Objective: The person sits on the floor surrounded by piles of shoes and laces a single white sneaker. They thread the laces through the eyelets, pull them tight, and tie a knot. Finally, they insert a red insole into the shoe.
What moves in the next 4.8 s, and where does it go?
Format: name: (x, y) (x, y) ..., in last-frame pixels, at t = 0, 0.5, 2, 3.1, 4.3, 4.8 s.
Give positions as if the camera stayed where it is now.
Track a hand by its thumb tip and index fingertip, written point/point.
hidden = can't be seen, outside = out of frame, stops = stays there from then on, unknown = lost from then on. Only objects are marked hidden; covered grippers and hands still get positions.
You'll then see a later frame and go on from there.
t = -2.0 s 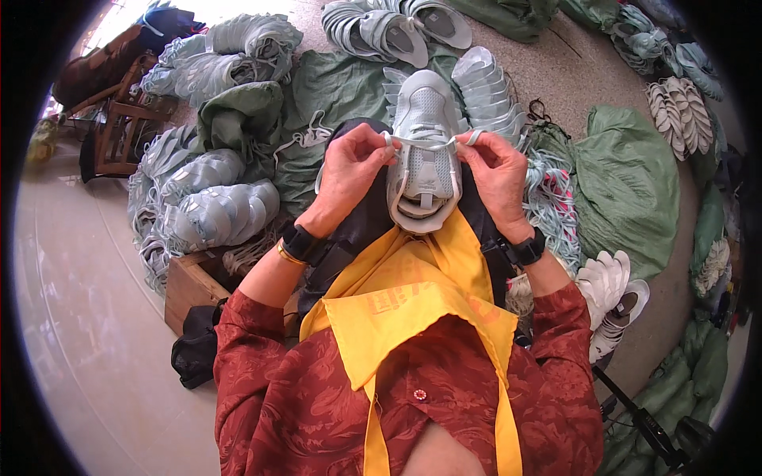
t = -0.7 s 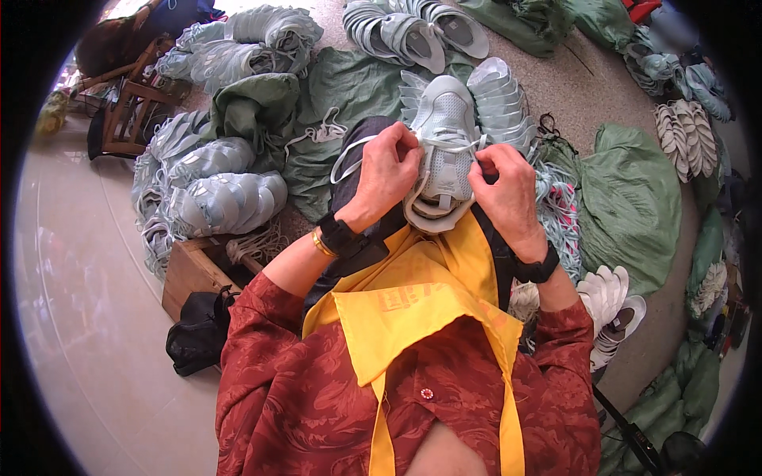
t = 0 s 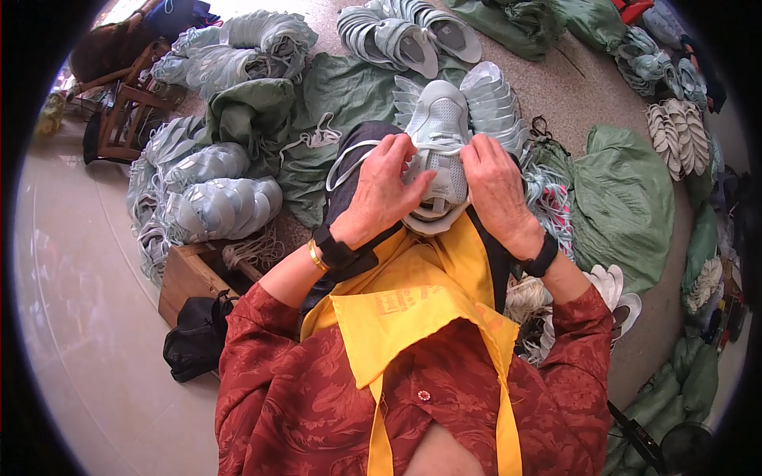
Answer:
white mesh sneaker: (437, 158) (436, 143) (441, 158) stops
left hand: (424, 168)/(412, 155) (415, 163)/(409, 151) (301, 162)/(286, 176) (423, 164)/(418, 155) (316, 167)/(305, 164) (334, 99)/(320, 102)
right hand: (473, 166)/(469, 159) (429, 163)/(429, 158) (599, 227)/(597, 231) (519, 215)/(520, 217) (465, 167)/(468, 157) (468, 188)/(472, 185)

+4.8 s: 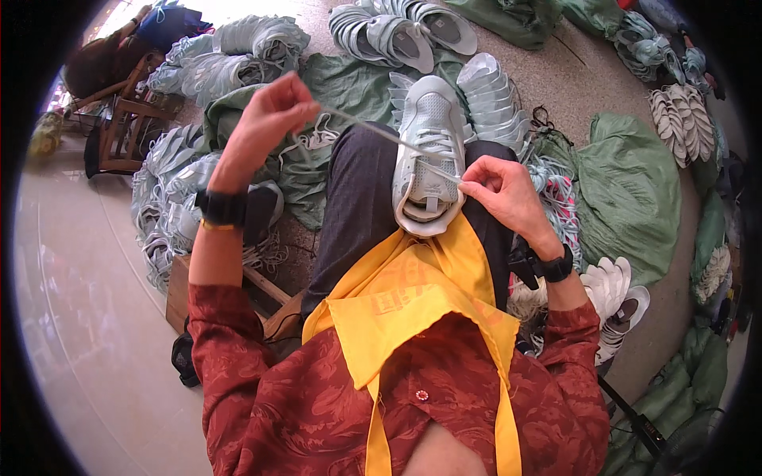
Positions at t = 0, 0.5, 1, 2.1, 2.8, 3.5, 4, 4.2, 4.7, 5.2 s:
white flat shoelace: (431, 152) (435, 155) (442, 158) (449, 170) (430, 157) (422, 149) (424, 144) (424, 142) (428, 140) (437, 141)
left hand: (319, 105)/(306, 109) (415, 159)/(418, 146) (421, 172)/(427, 157) (436, 174)/(431, 170) (370, 134)/(360, 135) (394, 168)/(400, 153) (415, 178)/(409, 178) (418, 171)/(412, 171) (418, 164)/(413, 163) (429, 164)/(426, 161)
right hand: (463, 186)/(467, 182) (493, 182)/(495, 178) (493, 199)/(496, 191) (458, 181)/(453, 169) (549, 233)/(546, 229) (434, 191)/(439, 187) (444, 208)/(436, 200) (445, 210)/(437, 202) (449, 202)/(446, 197) (447, 198)/(445, 192)

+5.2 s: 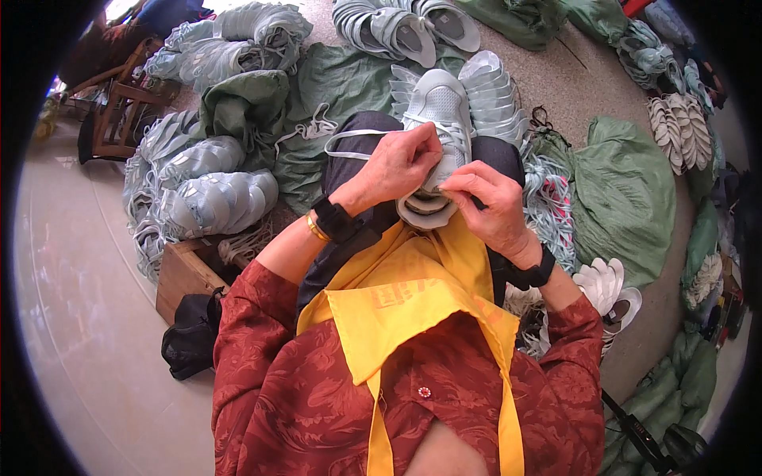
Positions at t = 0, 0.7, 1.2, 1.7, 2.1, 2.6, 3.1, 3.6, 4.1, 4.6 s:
white flat shoelace: (443, 133) (444, 135) (447, 137) (441, 145) (440, 142) (444, 145) (447, 147) (442, 144) (443, 146) (452, 149)
left hand: (433, 156)/(430, 152) (438, 156)/(440, 154) (441, 156)/(432, 153) (410, 147)/(404, 144) (408, 125)/(400, 126) (431, 130)/(430, 116) (426, 149)/(424, 140) (432, 150)/(428, 142) (424, 142)/(420, 146) (447, 172)/(438, 163)
right hand: (451, 190)/(449, 184) (454, 189)/(454, 183) (469, 153)/(469, 148) (535, 159)/(534, 161) (621, 161)/(613, 147) (623, 230)/(618, 224) (550, 180)/(546, 174) (444, 149)/(430, 140) (569, 163)/(559, 195) (485, 163)/(479, 152)

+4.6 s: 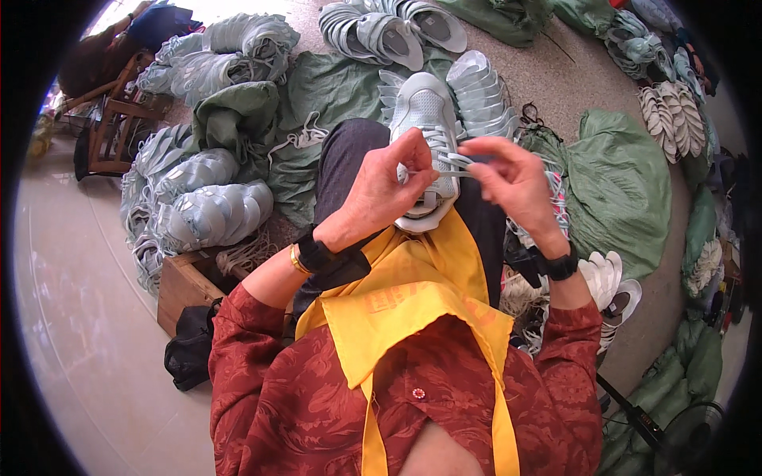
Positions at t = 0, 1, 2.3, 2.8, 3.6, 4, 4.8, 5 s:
white flat shoelace: (439, 152) (431, 145) (429, 145) (429, 143) (425, 149) stops
left hand: (435, 175)/(425, 167) (436, 208)/(425, 190) (420, 159)/(415, 151) (420, 159)/(414, 152) (275, 168)/(267, 168) (218, 201)/(215, 192) (356, 180)/(351, 177) (338, 185)/(333, 180)
right hand: (473, 164)/(467, 153) (457, 160)/(461, 158) (438, 155)/(436, 157) (440, 157)/(443, 156) (464, 160)/(463, 153) (465, 167)/(463, 151) (486, 166)/(488, 163) (520, 169)/(521, 163)

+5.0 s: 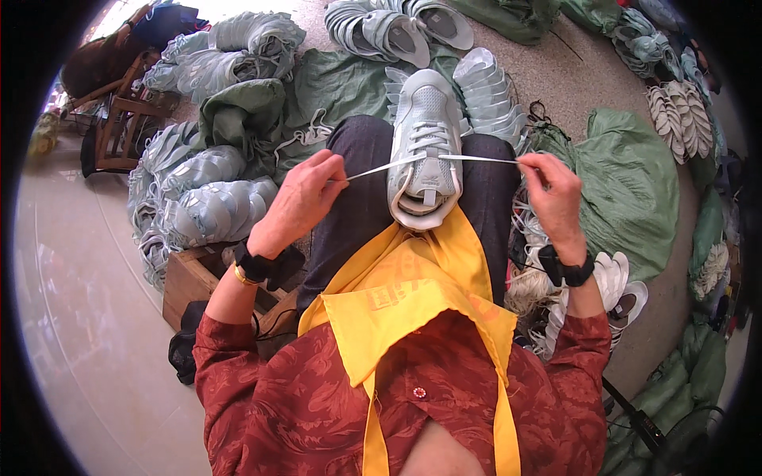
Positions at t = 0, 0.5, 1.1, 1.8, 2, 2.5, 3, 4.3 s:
left hand: (341, 182)/(336, 177) (249, 188)/(244, 185) (201, 186)/(196, 185) (182, 81)/(182, 82) (275, 148)/(271, 150) (381, 170)/(373, 171) (391, 159)/(382, 163) (399, 156)/(385, 154)
right hand: (525, 166)/(526, 160) (597, 205)/(595, 200) (598, 211)/(596, 209) (598, 120)/(591, 116) (559, 141)/(551, 134) (469, 156)/(469, 152) (458, 160)/(463, 158) (462, 172)/(463, 158)

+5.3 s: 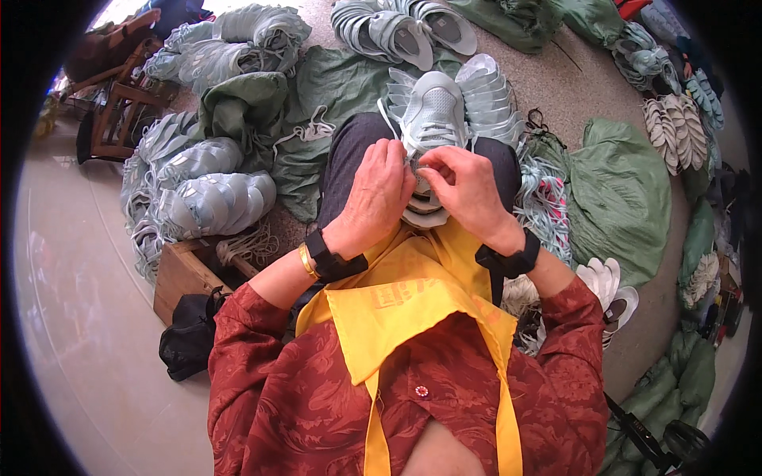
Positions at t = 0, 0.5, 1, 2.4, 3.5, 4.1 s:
white flat shoelace: (432, 137) (430, 139) (454, 157) (434, 153) stops
left hand: (406, 169)/(402, 158) (404, 164)/(400, 155) (411, 162)/(405, 155) (396, 144)/(385, 136) (403, 147)/(396, 145) (396, 197)/(388, 185)
right hand: (427, 169)/(431, 167) (436, 172)/(440, 170) (589, 238)/(575, 222) (466, 169)/(472, 165) (490, 144)/(483, 146) (471, 203)/(476, 192)

